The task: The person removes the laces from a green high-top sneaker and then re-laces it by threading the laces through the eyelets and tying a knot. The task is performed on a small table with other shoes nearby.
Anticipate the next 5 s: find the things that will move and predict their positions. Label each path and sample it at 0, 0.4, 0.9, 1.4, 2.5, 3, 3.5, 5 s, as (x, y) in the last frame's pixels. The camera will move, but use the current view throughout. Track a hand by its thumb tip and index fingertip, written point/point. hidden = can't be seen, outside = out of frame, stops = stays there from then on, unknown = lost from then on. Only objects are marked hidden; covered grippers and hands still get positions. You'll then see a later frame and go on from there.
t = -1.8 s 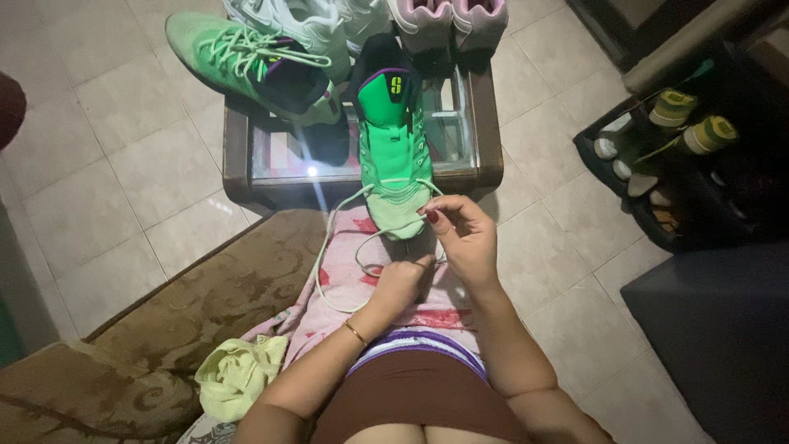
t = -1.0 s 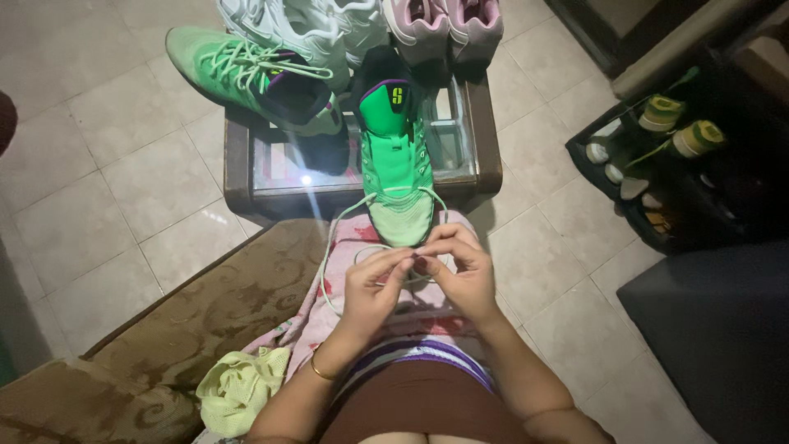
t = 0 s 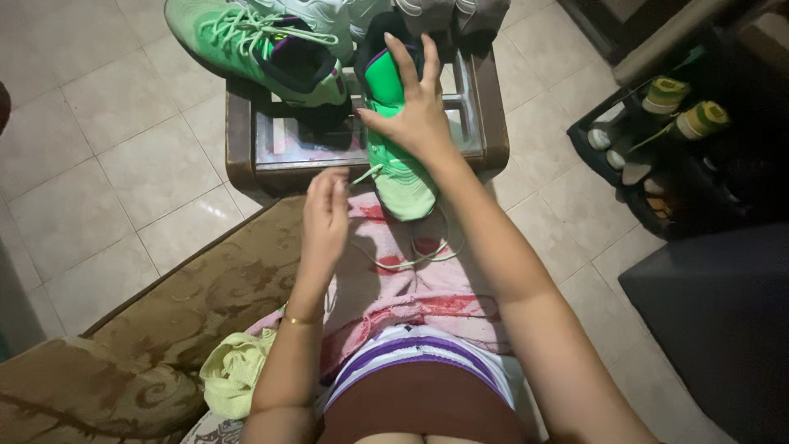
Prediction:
pale green shoelace: (385, 265) (381, 263) (369, 200) (372, 264) (320, 171) (367, 269) (307, 214) (389, 224)
green high-top sneaker: (394, 130) (395, 118) (393, 120) (396, 117) (399, 118) (399, 118) (395, 119) (406, 116)
left hand: (338, 184)/(345, 178) (364, 182)/(363, 193) (366, 219)/(366, 229) (341, 230)/(342, 230) unknown
right hand: (361, 118)/(391, 36) (368, 103)/(387, 36) (369, 105)/(386, 37) (365, 108)/(384, 31) (413, 201)/(398, 196) (356, 118)/(374, 37) (364, 114)/(370, 45) (348, 250)/(294, 235)

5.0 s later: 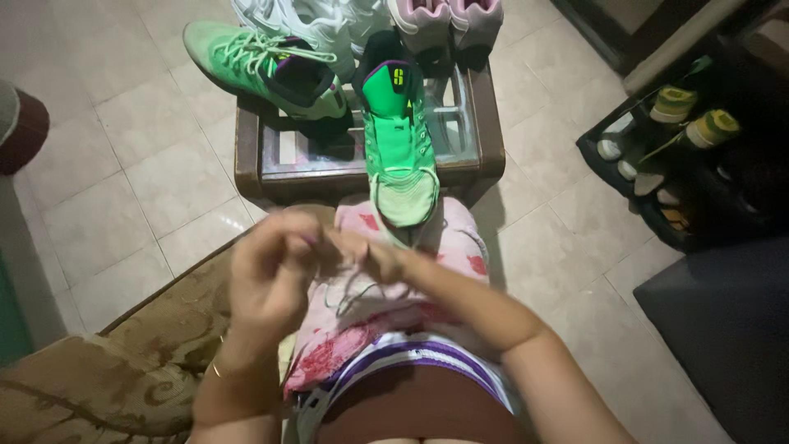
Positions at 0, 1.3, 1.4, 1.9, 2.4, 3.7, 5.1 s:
pale green shoelace: (385, 232) (396, 246) (399, 254) (401, 259) (395, 257) (379, 226) (408, 286)
left hand: (316, 237)/(329, 235) (366, 122)/(368, 133) (375, 152)/(372, 158) (381, 199)/(381, 202) (376, 207)/(379, 208) (380, 237)/(381, 251) (141, 144)/(219, 147)
right hand: (347, 257)/(298, 243) (425, 260)/(402, 229) (438, 246)/(439, 190) (354, 156)/(359, 87) (366, 140)/(358, 83) (367, 142)/(358, 87) (391, 285)/(409, 280)

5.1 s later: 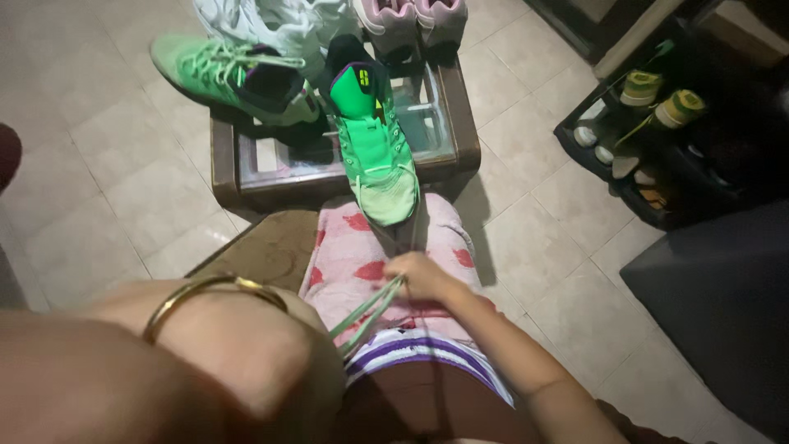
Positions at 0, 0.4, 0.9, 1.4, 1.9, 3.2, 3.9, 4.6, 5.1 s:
pale green shoelace: (388, 290) (387, 272) (374, 277) (411, 266) (412, 276) (398, 254) (396, 257) (411, 252) (401, 251)
green high-top sneaker: (371, 136) (371, 136) (371, 136) (371, 136) (371, 136) (371, 136) (351, 125) (359, 130) (365, 132)
left hand: (99, 175)/(175, 172) (162, 159)/(212, 159) (287, 152)/(309, 154) (372, 203)/(383, 212) (407, 233)/(414, 230) (323, 219)/(329, 221) (379, 193)/(352, 182) (379, 193)/(364, 186) (380, 185)/(388, 179)
right hand: (379, 293)/(396, 286) (370, 330)/(384, 322) (368, 329)/(372, 313) (434, 260)/(426, 252) (432, 229)/(455, 196) (456, 188)/(454, 184) (405, 182)/(407, 169) (411, 165)/(410, 179) (418, 184)/(407, 173)

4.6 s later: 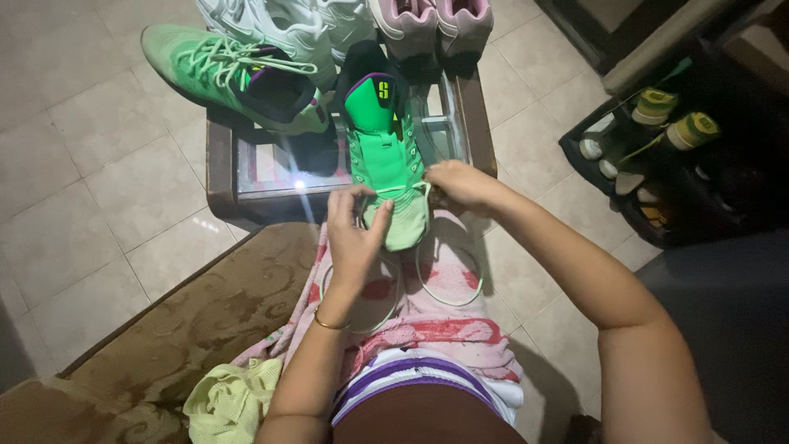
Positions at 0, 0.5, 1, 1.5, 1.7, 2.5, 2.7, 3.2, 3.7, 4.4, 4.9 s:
pale green shoelace: (417, 265) (407, 266) (409, 267) (406, 266) stops
left hand: (388, 202)/(371, 194) (389, 194)/(398, 188) (391, 187)/(394, 182) (393, 187)/(393, 184) (394, 180)/(394, 174) (373, 172)/(353, 182) (368, 171)/(355, 175) (339, 182)/(335, 175) (373, 195)/(347, 178) (374, 195)/(354, 179) (373, 197)/(345, 173)
right hand: (421, 171)/(419, 185) (430, 195)/(419, 183) (424, 195)/(421, 182) (428, 200)/(419, 184) (419, 186)/(420, 176) (413, 164)/(413, 156) (386, 174)/(386, 166) (378, 169)/(375, 164) (375, 174)/(374, 168) stops

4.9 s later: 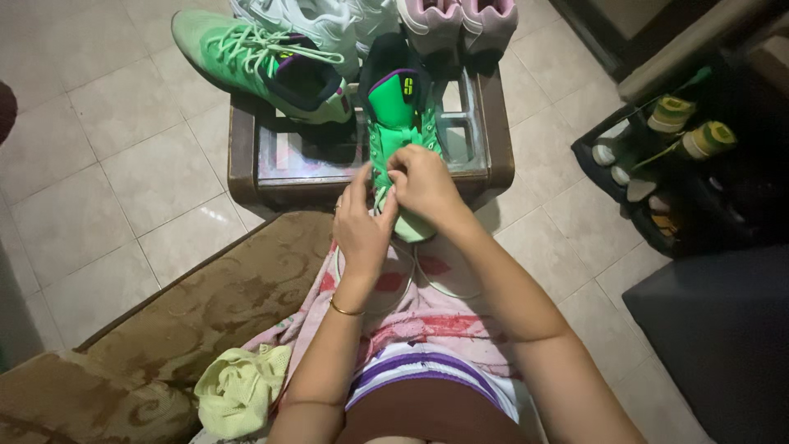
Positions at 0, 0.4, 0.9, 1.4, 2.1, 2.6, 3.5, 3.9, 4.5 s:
left hand: (392, 190)/(366, 165) (391, 194)/(374, 175) (385, 194)/(366, 169) (384, 194)/(366, 170) (386, 192)/(369, 169) (387, 192)/(368, 169) (388, 193)/(357, 164) (389, 193)/(369, 170) (375, 182)/(370, 171)

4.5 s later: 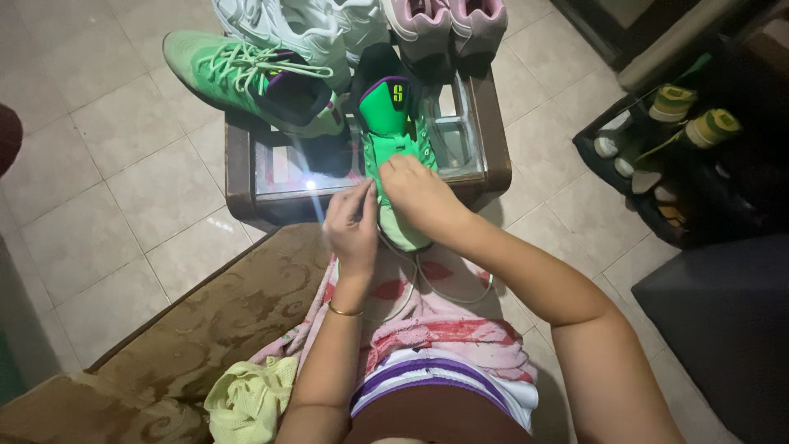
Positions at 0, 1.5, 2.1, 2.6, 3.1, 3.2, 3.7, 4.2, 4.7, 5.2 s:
left hand: (372, 192)/(367, 181) (366, 186)/(366, 181) (367, 184)/(367, 179) (369, 183)/(365, 182) (367, 185)/(365, 183) (363, 182)/(364, 183) (370, 179)/(366, 178) (371, 183)/(366, 174) (360, 180)/(362, 182) (368, 191)/(366, 184)
right hand: (395, 189)/(391, 179) (385, 188)/(386, 175) (388, 185)/(389, 177) (389, 189)/(392, 179) (392, 189)/(393, 187) (392, 187)/(393, 185) (391, 184)/(391, 181) (395, 183)/(390, 178) (374, 194)/(374, 180) (382, 186)/(381, 177)

